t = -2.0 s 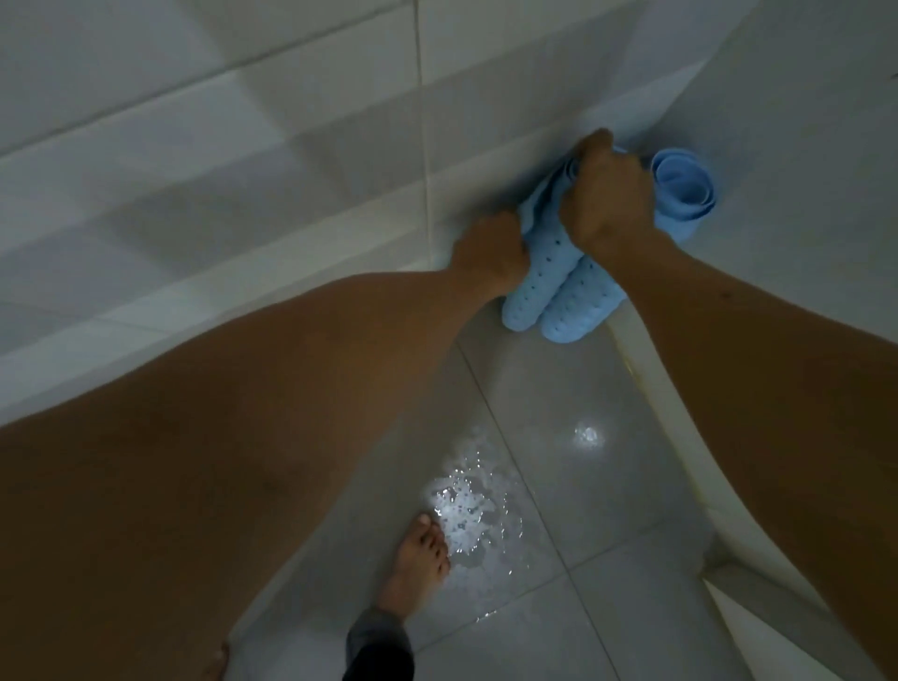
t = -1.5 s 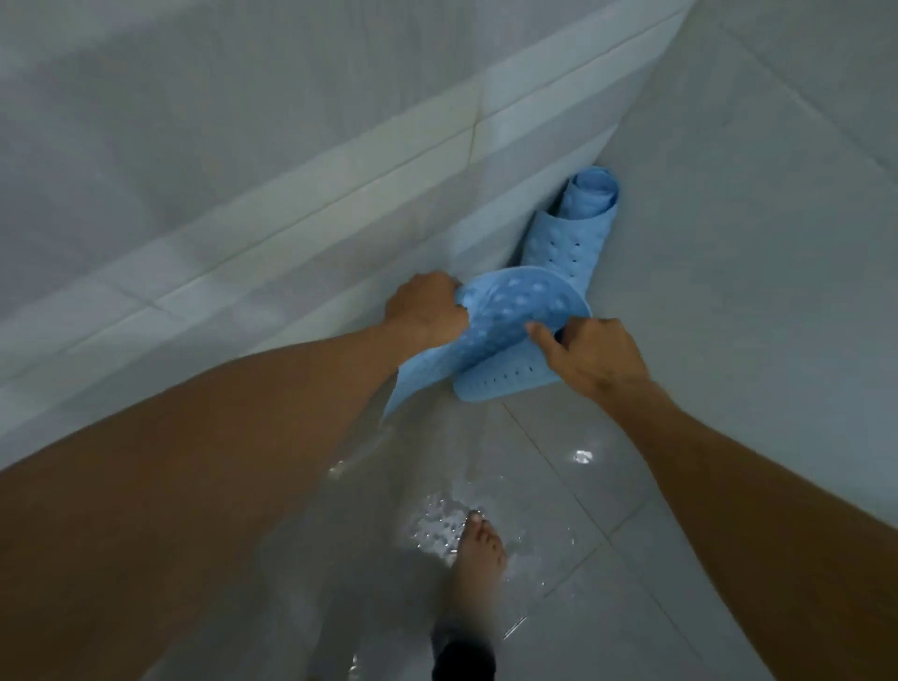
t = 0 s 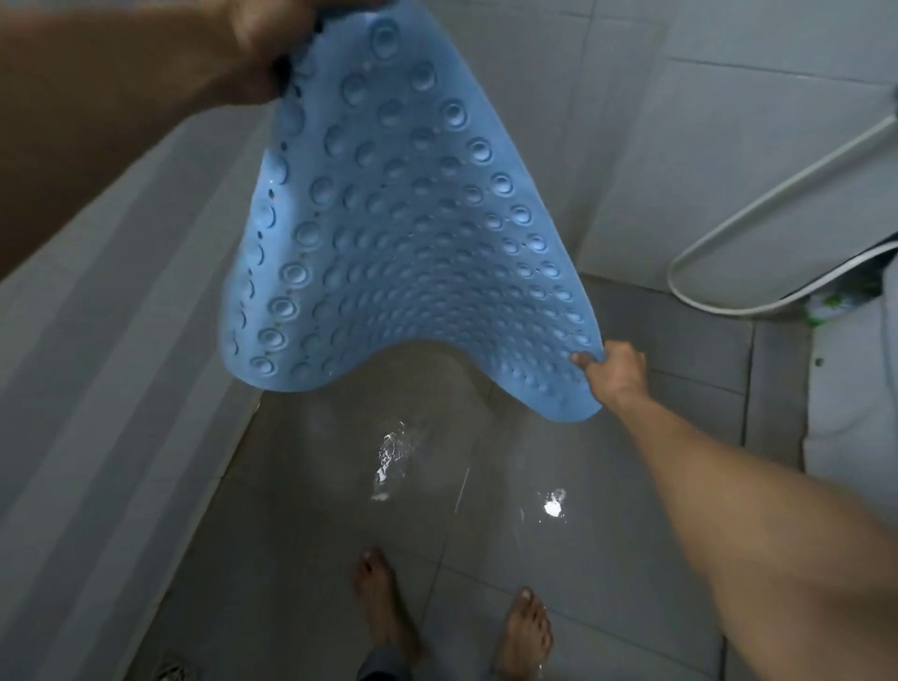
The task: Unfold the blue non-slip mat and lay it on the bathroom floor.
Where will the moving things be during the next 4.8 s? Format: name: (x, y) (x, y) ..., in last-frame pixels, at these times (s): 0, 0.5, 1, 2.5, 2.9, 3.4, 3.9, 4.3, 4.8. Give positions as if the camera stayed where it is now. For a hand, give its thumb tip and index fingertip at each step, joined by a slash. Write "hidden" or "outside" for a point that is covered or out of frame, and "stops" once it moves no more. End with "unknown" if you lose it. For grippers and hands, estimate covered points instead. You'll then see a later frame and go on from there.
blue non-slip mat: (407, 239) (510, 290) (494, 361) (499, 412) (504, 390) (498, 384) (506, 387) (528, 385) (515, 384)
right hand: (573, 356)/(582, 359) (687, 305)/(694, 300) (611, 433)/(612, 409) (534, 441)/(555, 423) (544, 420)/(566, 402) (543, 420)/(565, 402) (546, 416)/(566, 400) (518, 388)/(534, 368) (499, 367)/(515, 350)

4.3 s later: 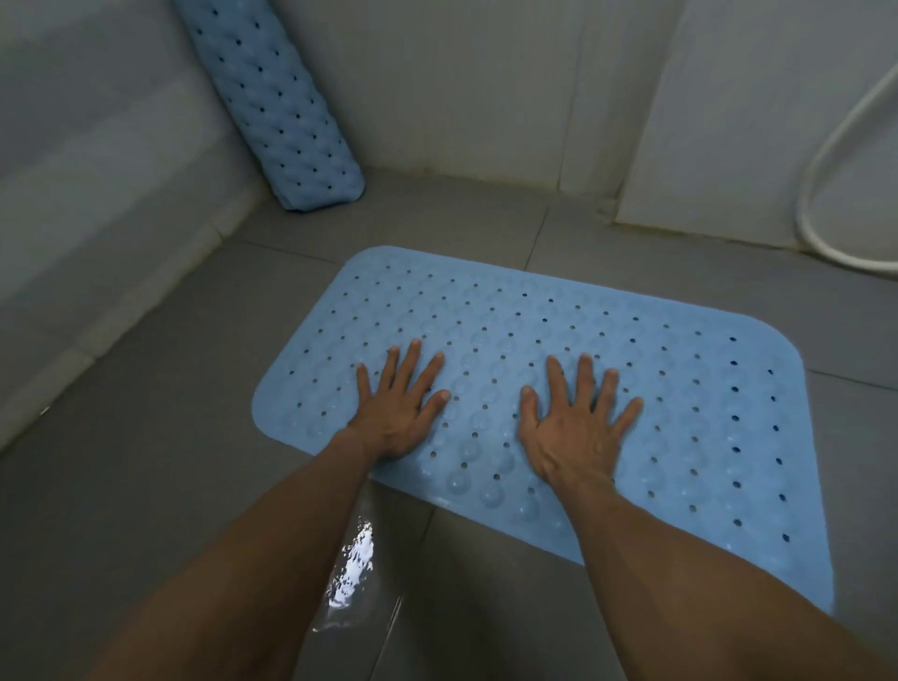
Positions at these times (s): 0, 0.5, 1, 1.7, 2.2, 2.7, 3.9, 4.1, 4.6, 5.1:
blue non-slip mat: (547, 386) (557, 397) (588, 447) (595, 493) (546, 475) (519, 430) (475, 461) (484, 461) (526, 400) (546, 394)
left hand: (443, 390)/(436, 350) (412, 326)/(409, 297) (428, 281)/(421, 256) (438, 279)/(435, 250) (436, 286)/(434, 259) (439, 283)/(431, 255) (636, 320)/(609, 288) (642, 321)/(611, 289) (591, 303)/(572, 286) (471, 384)/(456, 347)
right hand: (529, 390)/(559, 355) (489, 346)/(522, 322) (467, 284)/(499, 267) (463, 280)/(492, 270) (463, 280)/(489, 272) (478, 283)/(492, 272) (677, 323)/(694, 310) (677, 323)/(693, 310) (671, 322)/(686, 315) (503, 393)/(536, 366)

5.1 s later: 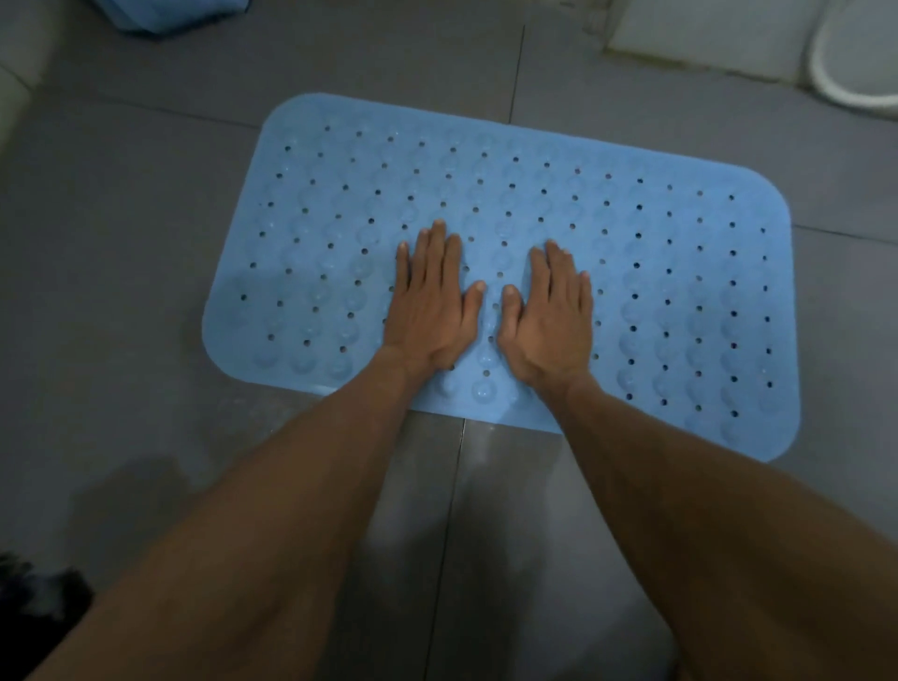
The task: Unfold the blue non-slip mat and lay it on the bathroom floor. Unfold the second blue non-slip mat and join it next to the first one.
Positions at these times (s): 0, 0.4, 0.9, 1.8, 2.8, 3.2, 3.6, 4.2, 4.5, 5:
blue non-slip mat: (512, 267) (514, 284) (514, 296) (503, 313) stops
blue non-slip mat: (168, 13) (168, 13) (168, 13) (168, 13) (168, 13) (168, 13) outside outside outside outside
left hand: (475, 285)/(447, 240) (487, 286)/(454, 232) (488, 289)/(450, 238) (510, 238)/(440, 167) unknown
right hand: (514, 291)/(543, 254) (521, 289)/(547, 251) (518, 290)/(543, 255) (673, 220)/(654, 193) unknown

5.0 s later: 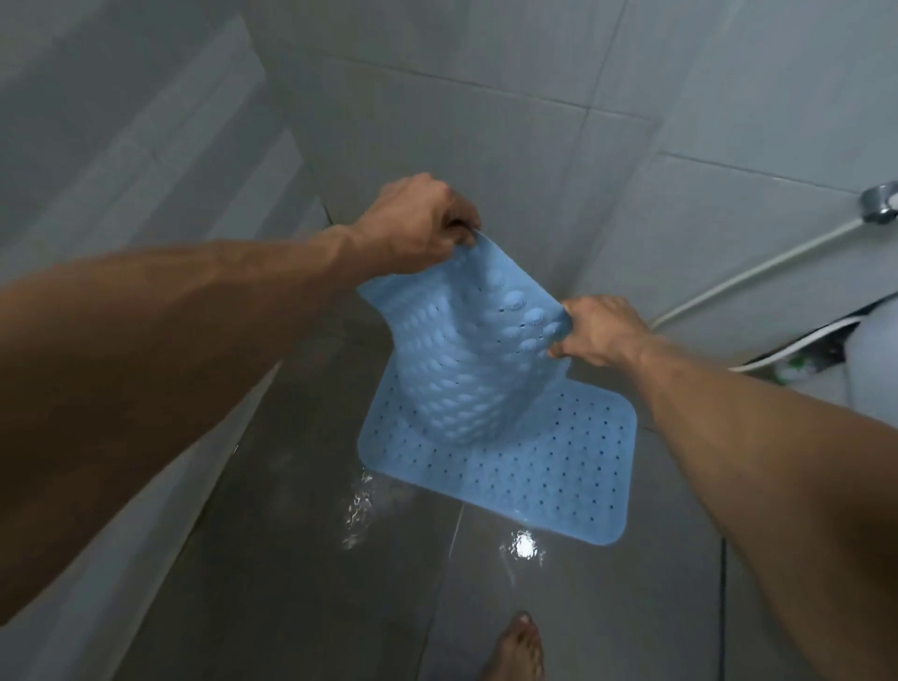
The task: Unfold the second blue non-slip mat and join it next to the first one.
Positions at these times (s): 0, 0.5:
blue non-slip mat: (470, 337) (372, 327)
left hand: (467, 234)/(479, 227) (223, 216)/(245, 210)
right hand: (545, 351)/(553, 327) (453, 474)/(460, 460)

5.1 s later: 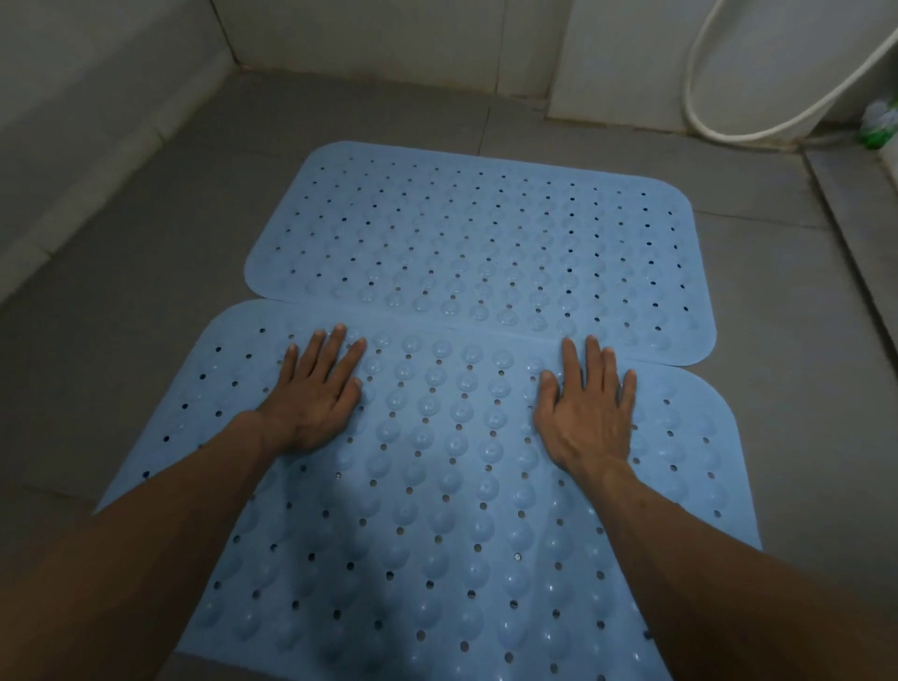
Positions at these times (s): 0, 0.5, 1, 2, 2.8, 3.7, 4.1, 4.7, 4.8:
blue non-slip mat: (449, 477) (447, 475) (423, 478) (422, 448) (425, 479) (418, 476) (413, 488) (413, 486) (428, 481)
left hand: (356, 379)/(359, 336) (355, 373)/(359, 337) (313, 354)/(308, 316) (339, 335)/(325, 296) (328, 351)/(314, 311) (325, 339)/(318, 304) (328, 339)/(320, 301) (567, 392)/(540, 348) (568, 394)/(541, 348)
right hand: (550, 374)/(574, 340) (546, 373)/(576, 340) (351, 356)/(383, 323) (369, 333)/(397, 317) (359, 351)/(398, 315) (359, 340)/(398, 312) (377, 338)/(402, 314) (632, 396)/(653, 368) (632, 396)/(655, 367)

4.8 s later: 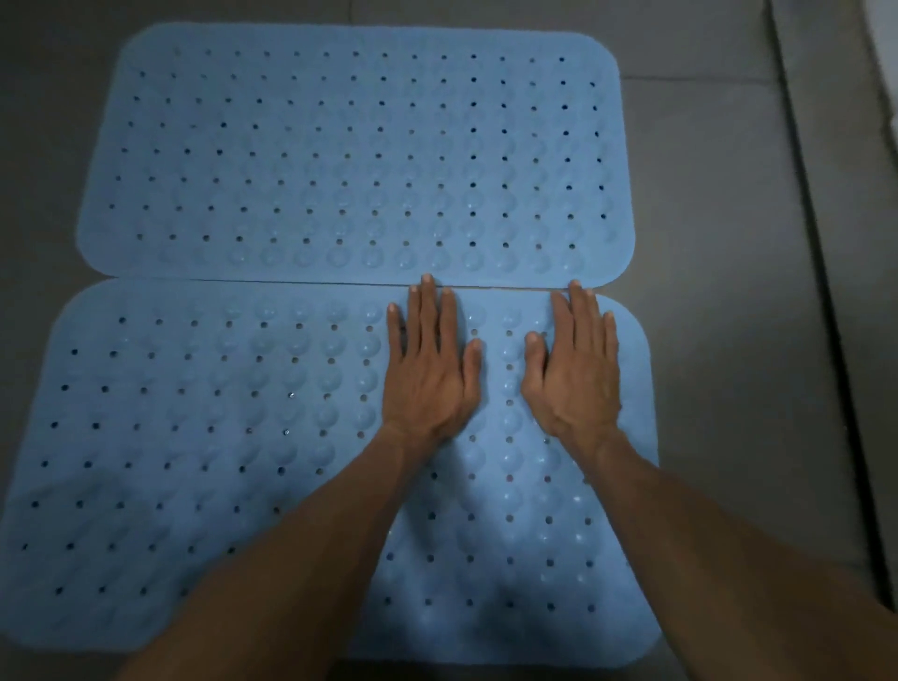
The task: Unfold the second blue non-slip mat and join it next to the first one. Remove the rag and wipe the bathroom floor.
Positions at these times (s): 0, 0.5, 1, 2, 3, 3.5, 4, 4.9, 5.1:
blue non-slip mat: (337, 456) (377, 400) (361, 477) (215, 560) (297, 537) hidden hidden hidden hidden
left hand: (471, 343)/(441, 294) (478, 342)/(443, 289) (471, 339)/(440, 292) (282, 487)/(245, 439) (276, 483)/(250, 436) outside unknown
right hand: (539, 335)/(565, 296) (529, 335)/(565, 296) (533, 334)/(563, 293) (335, 482)/(369, 429) (327, 483)/(366, 428) (342, 479)/(398, 352) unknown

